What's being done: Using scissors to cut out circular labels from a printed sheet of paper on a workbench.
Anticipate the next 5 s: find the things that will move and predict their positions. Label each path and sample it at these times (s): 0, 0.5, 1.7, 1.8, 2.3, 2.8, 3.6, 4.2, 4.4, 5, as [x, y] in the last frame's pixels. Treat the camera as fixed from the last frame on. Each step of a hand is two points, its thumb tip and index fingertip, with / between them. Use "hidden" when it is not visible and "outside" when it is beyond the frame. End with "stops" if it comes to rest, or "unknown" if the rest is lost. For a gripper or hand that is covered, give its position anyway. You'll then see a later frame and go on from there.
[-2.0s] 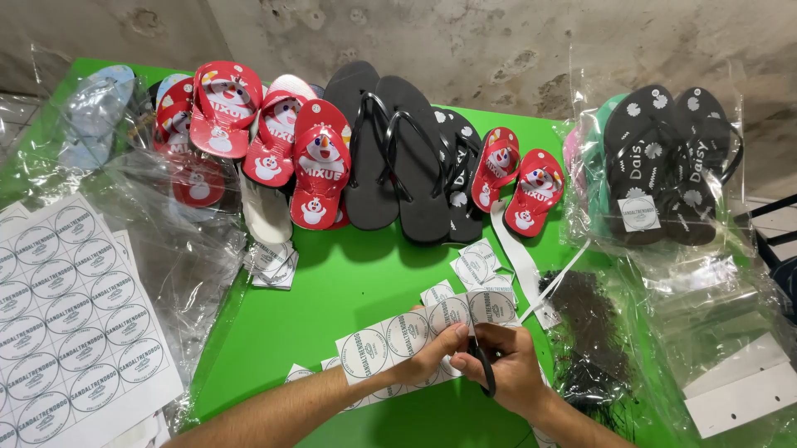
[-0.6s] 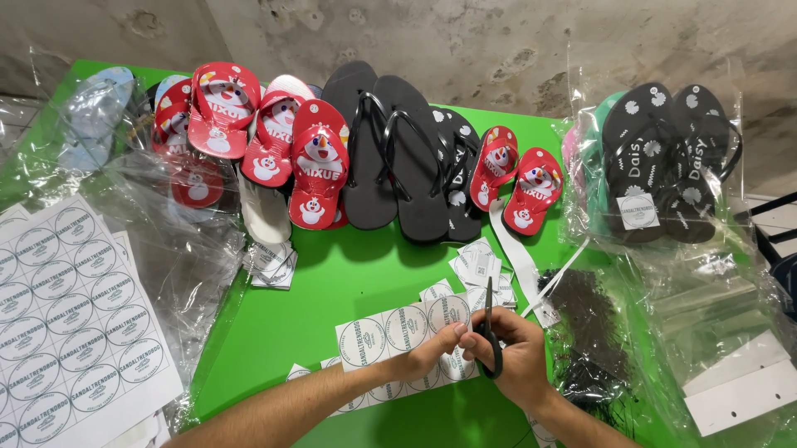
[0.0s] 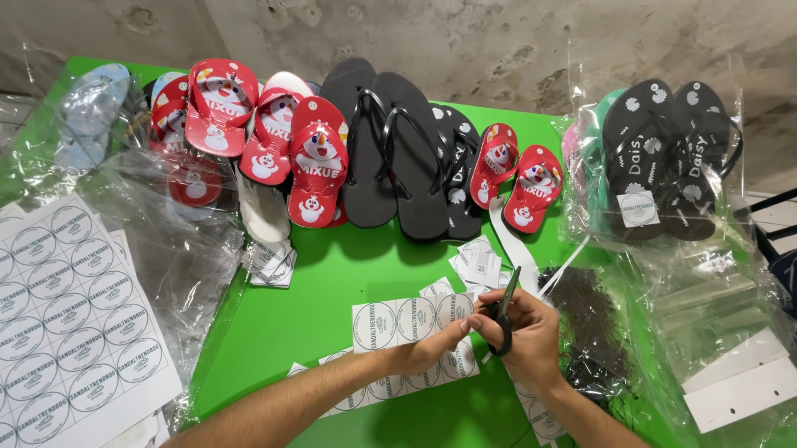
black-handled scissors: [503, 314] [528, 296] [553, 288] [551, 287] [531, 291] [537, 292] [469, 343] stops
short paper strip of circular labels: [415, 320] [438, 290] [458, 266] [457, 267] [443, 286] [433, 273] [428, 280] [429, 291] stops
single square paper label: [461, 361] hidden [479, 305] stops
left hand: [464, 323]/[481, 316] [466, 336]/[454, 342] [457, 306]/[443, 296] [453, 307]/[452, 283] [447, 292]/[437, 306] [432, 278]/[433, 313] [435, 283]/[435, 305] [446, 299]/[435, 322] [450, 299]/[445, 318] [441, 293]/[447, 315]
right hand: [472, 320]/[481, 300] [497, 297]/[508, 285] [524, 284]/[535, 273] [520, 284]/[531, 273] [501, 293]/[513, 279] [510, 293]/[518, 277] [442, 352]/[452, 346] stops

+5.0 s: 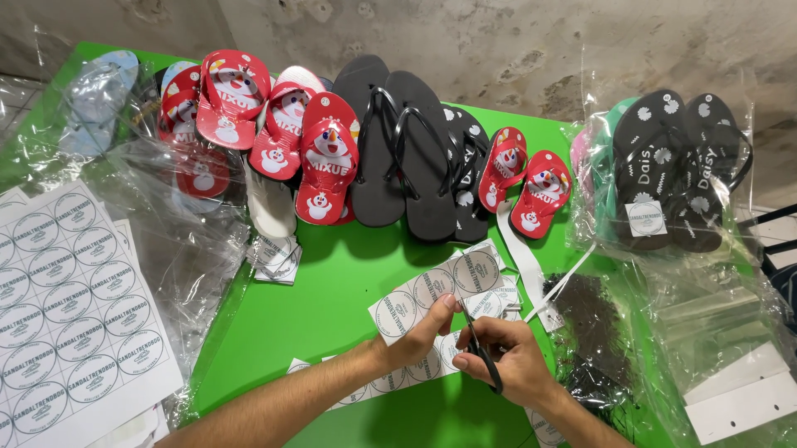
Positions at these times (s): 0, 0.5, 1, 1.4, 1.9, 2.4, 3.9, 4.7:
left hand: [451, 298]/[455, 320] [449, 301]/[459, 316] [451, 301]/[458, 318] [452, 302]/[459, 317] [452, 302]/[454, 323] [454, 305]/[452, 329] [458, 310]/[452, 338] [458, 312]/[452, 341]

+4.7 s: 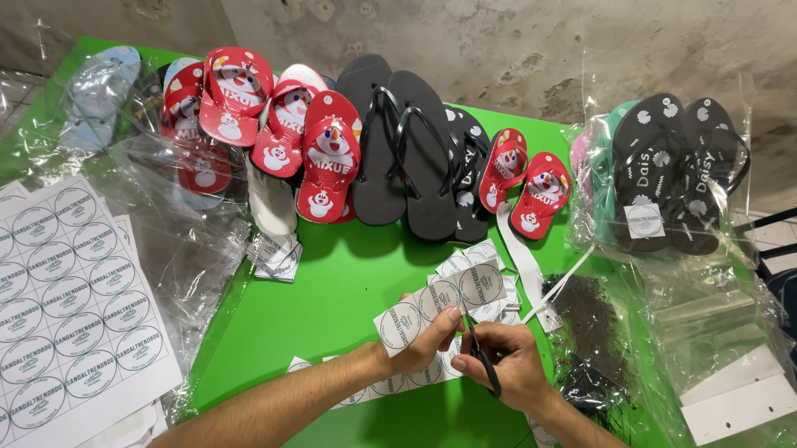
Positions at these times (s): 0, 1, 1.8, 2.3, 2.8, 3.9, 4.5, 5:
left hand: [458, 311]/[452, 340] [461, 315]/[452, 348] [463, 317]/[456, 353] [464, 320]/[451, 354] stops

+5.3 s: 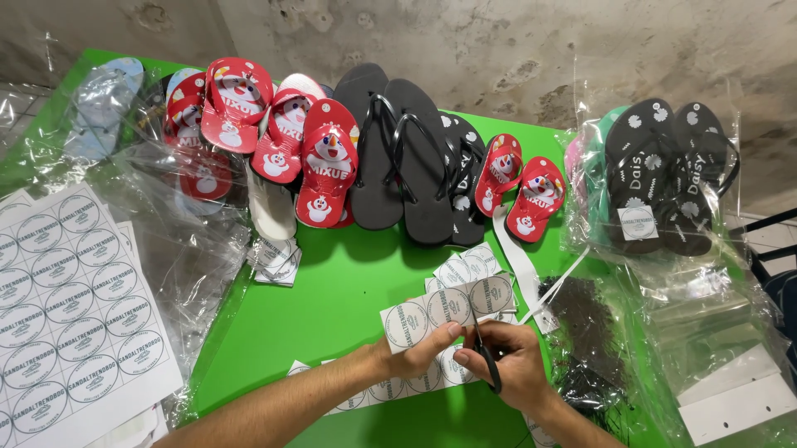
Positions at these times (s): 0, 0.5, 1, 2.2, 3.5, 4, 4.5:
black-handled scissors: [482, 347] [503, 332] [497, 328] [483, 337] [478, 341] stops
short paper strip of circular labels: [447, 310] [466, 291] [458, 297] [442, 315] stops
left hand: [459, 324]/[467, 344] [387, 276]/[443, 253] [446, 293]/[454, 281] [452, 295]/[443, 304] stops
right hand: [456, 356]/[462, 351] [475, 337]/[481, 342] [471, 337]/[484, 342] [456, 348]/[472, 354] [451, 351]/[466, 358] stops

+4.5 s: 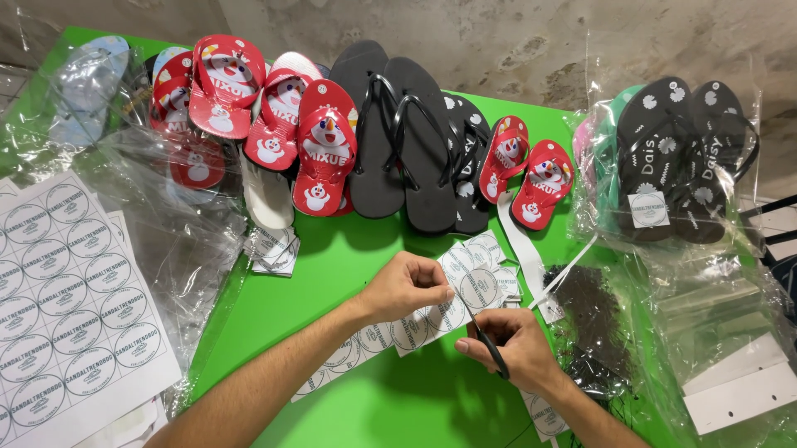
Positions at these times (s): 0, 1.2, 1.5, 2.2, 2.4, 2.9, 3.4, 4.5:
black-handled scissors: [482, 335] [481, 335] [479, 335] [479, 335] [479, 335] [481, 331] [497, 314] [490, 329]
short paper strip of circular labels: [442, 312] [442, 314] [442, 314] [442, 314] [440, 315] [425, 324] [429, 326] [441, 256]
left hand: [455, 292]/[445, 300] [455, 294]/[445, 303] [455, 293]/[445, 303] [455, 296]/[445, 303] [454, 296]/[444, 303] [453, 296]/[446, 302] [461, 303]/[454, 305] [437, 269]/[431, 265]
right hand: [454, 344]/[473, 351] [452, 344]/[468, 350] [453, 344]/[462, 346] [452, 346]/[462, 346] [453, 344]/[463, 347] [454, 342]/[466, 347] [465, 326]/[474, 306] [464, 340]/[472, 339]

